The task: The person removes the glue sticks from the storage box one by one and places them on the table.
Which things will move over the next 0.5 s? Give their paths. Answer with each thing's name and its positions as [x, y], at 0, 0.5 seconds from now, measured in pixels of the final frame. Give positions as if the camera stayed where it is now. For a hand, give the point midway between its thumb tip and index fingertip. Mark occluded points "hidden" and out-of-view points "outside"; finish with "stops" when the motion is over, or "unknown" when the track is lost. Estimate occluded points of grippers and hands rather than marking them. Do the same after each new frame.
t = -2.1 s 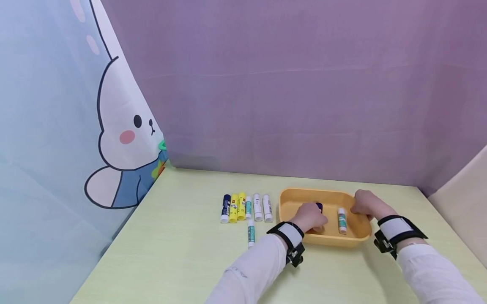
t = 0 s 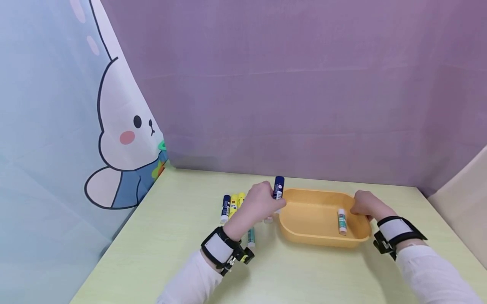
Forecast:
dark blue glue stick: [279, 189] [255, 195]
left hand: [278, 201] [253, 206]

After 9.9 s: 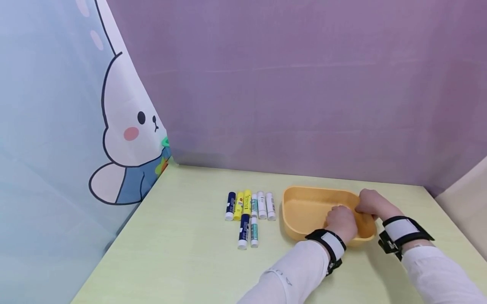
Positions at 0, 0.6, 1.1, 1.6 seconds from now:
white and teal glue stick: hidden hidden [338, 201] [328, 198]
left hand: [347, 222] [345, 225] [336, 212] [326, 206]

